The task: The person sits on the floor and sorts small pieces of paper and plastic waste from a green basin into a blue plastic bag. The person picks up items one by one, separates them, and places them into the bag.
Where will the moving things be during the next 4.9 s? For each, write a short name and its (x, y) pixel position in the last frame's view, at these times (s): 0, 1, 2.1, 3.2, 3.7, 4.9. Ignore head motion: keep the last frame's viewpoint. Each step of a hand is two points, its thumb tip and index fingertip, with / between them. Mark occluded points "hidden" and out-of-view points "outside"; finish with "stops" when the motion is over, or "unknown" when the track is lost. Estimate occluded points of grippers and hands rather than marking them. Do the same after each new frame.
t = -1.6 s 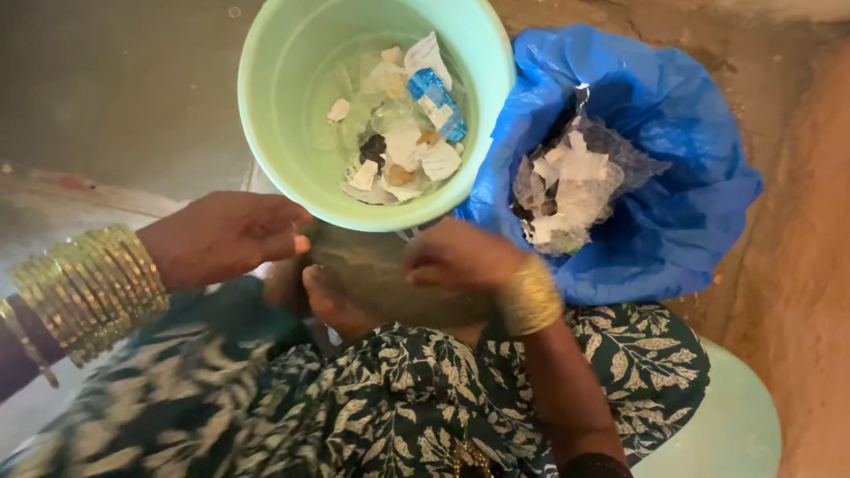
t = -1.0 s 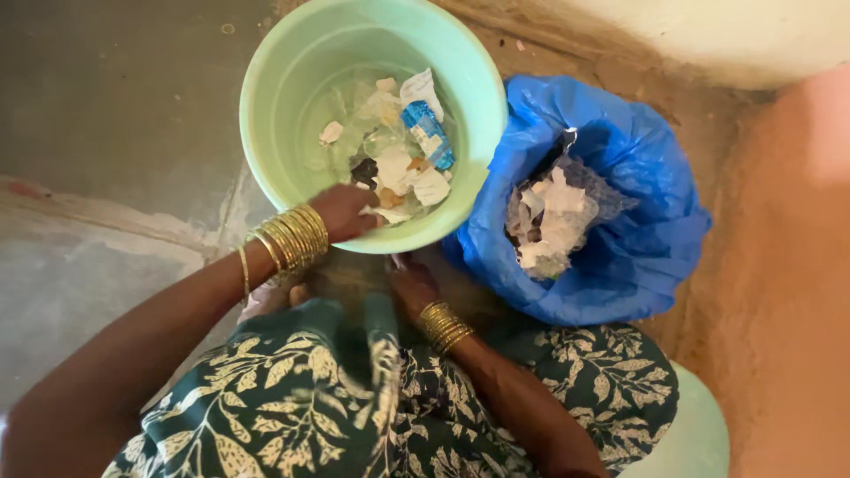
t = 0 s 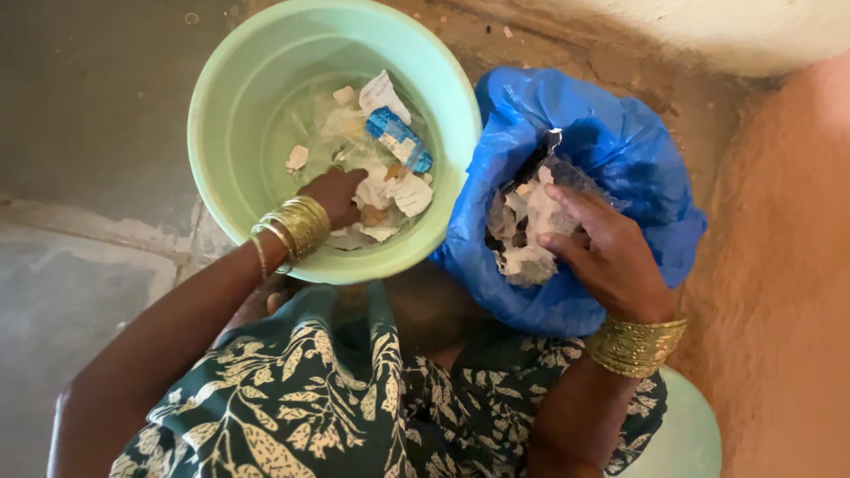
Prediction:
left hand: (366, 213)/(373, 167) (360, 217)/(394, 135) (401, 167)/(410, 156) (368, 155)/(378, 142) (381, 170)/(389, 126) (396, 201)/(402, 151)
right hand: (543, 239)/(551, 188) (498, 236)/(508, 183) (457, 201)/(472, 159) (457, 194)/(464, 147) (466, 179)/(468, 152) (472, 177)/(467, 158)

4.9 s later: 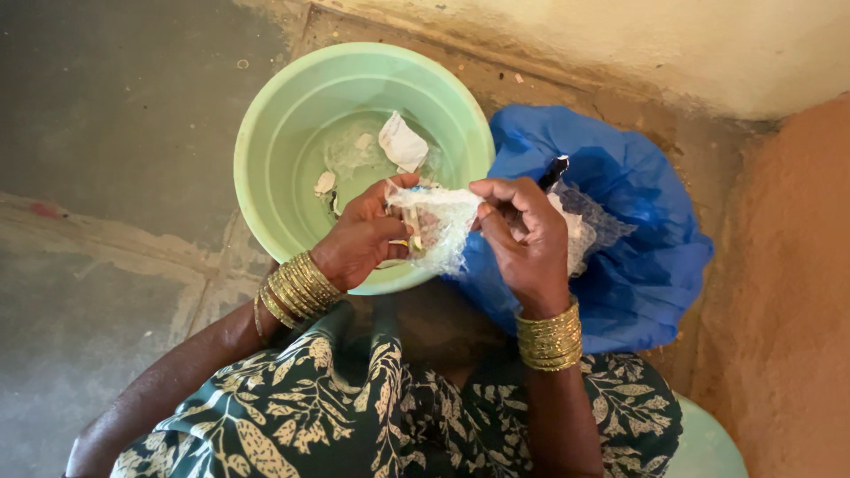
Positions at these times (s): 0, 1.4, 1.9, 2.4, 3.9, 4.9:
bubble wrap scrap: (438, 223) (529, 257) stops
small narrow pale strip: (413, 230) (412, 221) (520, 190) hidden hidden hidden
yellow card piece: hidden hidden (404, 226) (404, 226) (436, 209) (546, 235)
small lined white paper: (430, 214) (430, 214) (430, 214) (430, 214) hidden (411, 226)
left hand: (411, 228)/(418, 181) (386, 181)/(418, 179) (421, 216)/(430, 199) (406, 246)/(405, 229) (407, 218)/(411, 206) (389, 245)/(400, 235)
right hand: (483, 206)/(478, 188) (434, 241)/(436, 206) (524, 208)/(521, 192) (533, 213)/(542, 192) (462, 223)/(465, 183) (545, 218)/(562, 184)

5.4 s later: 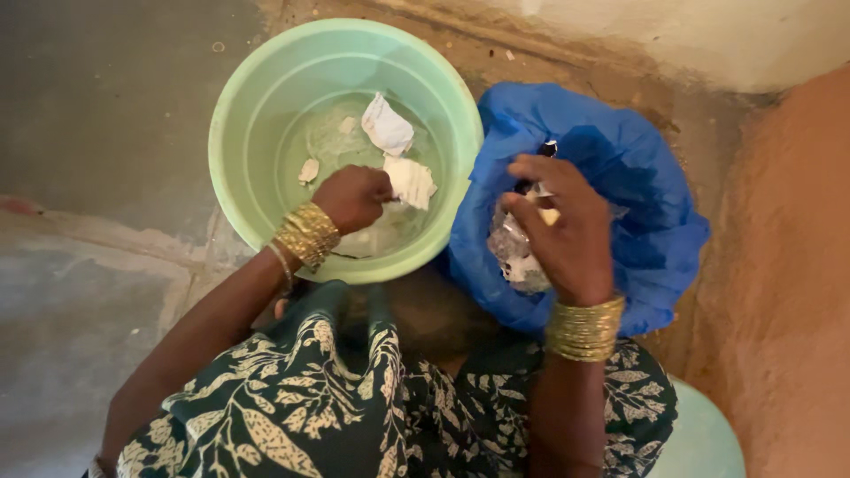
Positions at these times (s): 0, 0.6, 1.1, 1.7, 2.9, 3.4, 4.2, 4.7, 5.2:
small lined white paper: (409, 182) (409, 156) (425, 161) (569, 201) (568, 199) (569, 192) stops
crumpled translucent plastic scrap: hidden hidden hidden (399, 200) (383, 208) (392, 216) (422, 219) (571, 225) (541, 243)
black and white wrapper scrap: (336, 206) (336, 206) (336, 206) (336, 206) (336, 206) (336, 206) (336, 206) (336, 206) (396, 191)
left hand: (380, 201)/(394, 194) (378, 199)/(384, 185) (381, 200)/(391, 188) (381, 198)/(383, 182) (378, 186)/(377, 170) (386, 191)/(387, 170) (378, 189)/(381, 181) (374, 175)/(377, 164) (392, 217)/(398, 191)
right hand: (506, 199)/(515, 169) (430, 225)/(414, 202) (440, 203)/(441, 163) (587, 190)/(605, 170) (576, 219)/(594, 182) (433, 202)/(438, 156) (449, 192)/(443, 182) (610, 189)/(603, 180) (565, 186)/(572, 164)

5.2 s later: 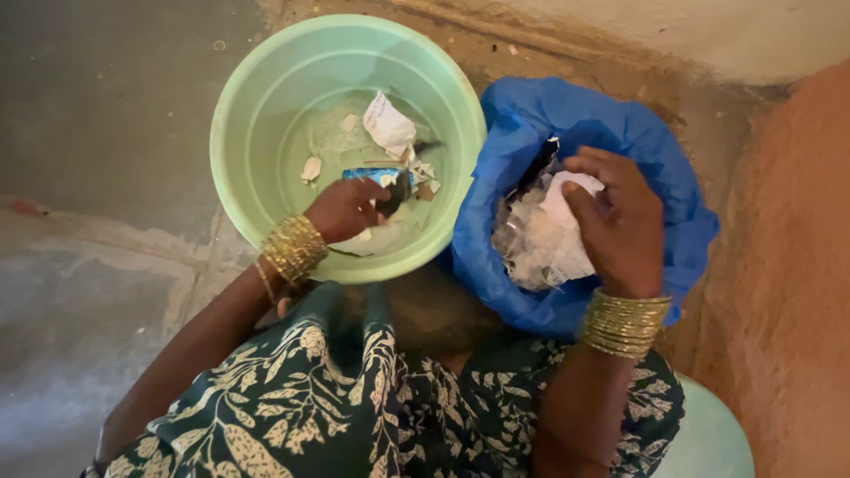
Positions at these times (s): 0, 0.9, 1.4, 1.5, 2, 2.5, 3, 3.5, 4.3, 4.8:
blue printed wrapper: (375, 178) (375, 178) (375, 178) (375, 178) (333, 203) (337, 209) (341, 216) (345, 222) stops
black and white wrapper scrap: (396, 193) (597, 256) (565, 275) stops
rectangular white paper: hidden hidden hidden hidden hidden (371, 218) (408, 214) (443, 197) (577, 226) (577, 226)
clear plastic film: hidden hidden hidden hidden hidden (379, 165) (379, 169) (373, 162) (367, 151) (392, 166)
left hand: (392, 219)/(398, 192) (401, 218)/(414, 186) (381, 240)/(418, 176) (381, 240)/(416, 175) (387, 235)/(390, 229) (390, 176)/(388, 151) (385, 170)/(374, 157) (382, 171)/(373, 156) (380, 168)/(374, 153) (385, 171)/(376, 162)
right hand: (567, 186)/(574, 164) (591, 214)/(599, 197) (549, 203)/(562, 174) (544, 205)/(557, 174) (541, 199)/(551, 167) (485, 193)/(494, 166) (435, 205)/(444, 146) (492, 180)/(504, 144) (425, 243)/(422, 212) (495, 220)/(495, 178)

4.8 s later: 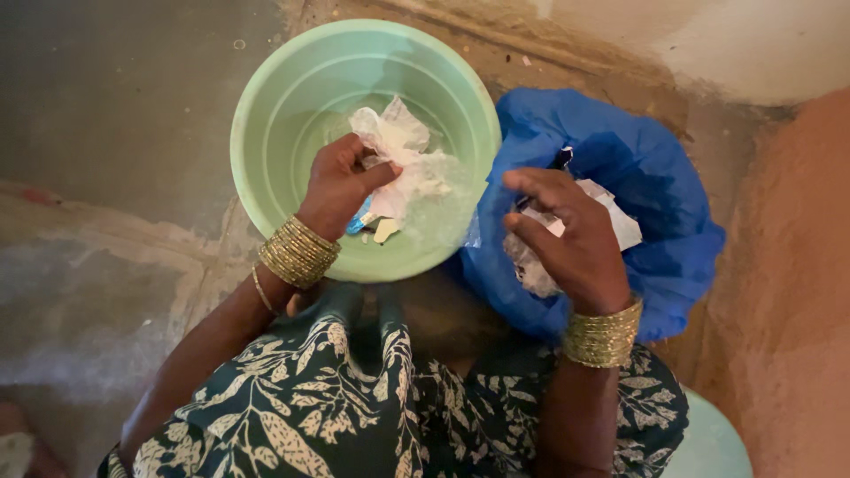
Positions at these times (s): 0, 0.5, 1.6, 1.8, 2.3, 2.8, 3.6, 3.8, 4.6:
clear plastic film: (412, 166) (422, 182) (449, 203) (480, 198) (592, 250) stops
white paper slip with print: (390, 199) (395, 205) (417, 227) (416, 218) (420, 205) (444, 228) (587, 195) (581, 202) (570, 207)
small yellow scrap: hidden hidden (420, 202) (429, 182) (425, 177) (478, 193) (626, 187) (612, 192) (623, 195)
left hand: (396, 172)/(387, 162) (399, 176)/(396, 160) (408, 201)/(423, 178) (405, 196)/(411, 177) (397, 182)/(405, 163) (420, 207)/(436, 166) (396, 191)/(394, 167) (387, 208)/(386, 174) (366, 214)/(367, 202)
right hand: (506, 222)/(507, 181) (459, 227)/(458, 189) (483, 221)/(481, 189) (519, 209)/(515, 184) (600, 214)/(615, 187) (471, 201)/(471, 188) (615, 195)/(627, 191) (608, 199)/(615, 193) (609, 193)/(602, 189)

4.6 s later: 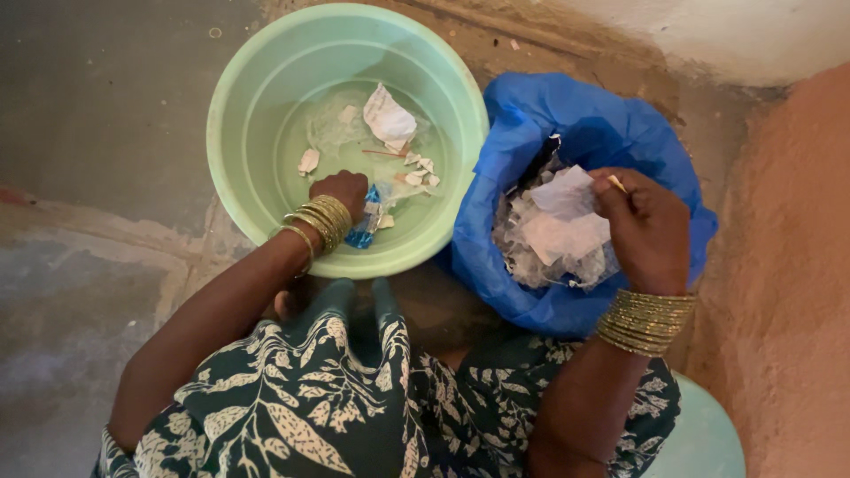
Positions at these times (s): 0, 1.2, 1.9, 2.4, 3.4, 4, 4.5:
blue printed wrapper: (365, 219) (392, 209) (433, 196) (504, 186) (532, 244) stops
crumpled white paper: (388, 117) (388, 117) (388, 117) (388, 117) (388, 117) (390, 111) (379, 101)
white paper slip with print: (563, 194) (547, 224) stops
small yellow scrap: (616, 183) (576, 168) (478, 173) (635, 166) (606, 202) (610, 194) (602, 188)
translucent white plastic piece: (398, 194) (402, 163) (469, 124) (616, 114) (571, 189) stops
left hand: (359, 206)/(360, 194) (396, 193)/(404, 181) (418, 182)/(428, 167) (464, 217)/(486, 182) (438, 169)/(439, 160) (411, 180)/(431, 132) (406, 171)/(401, 117)
right hand: (602, 181)/(595, 178) (567, 169)/(551, 163) (469, 175)/(450, 162) (626, 162)/(608, 148) (595, 202)/(581, 206) (598, 196)/(592, 191) (586, 186)/(581, 180)

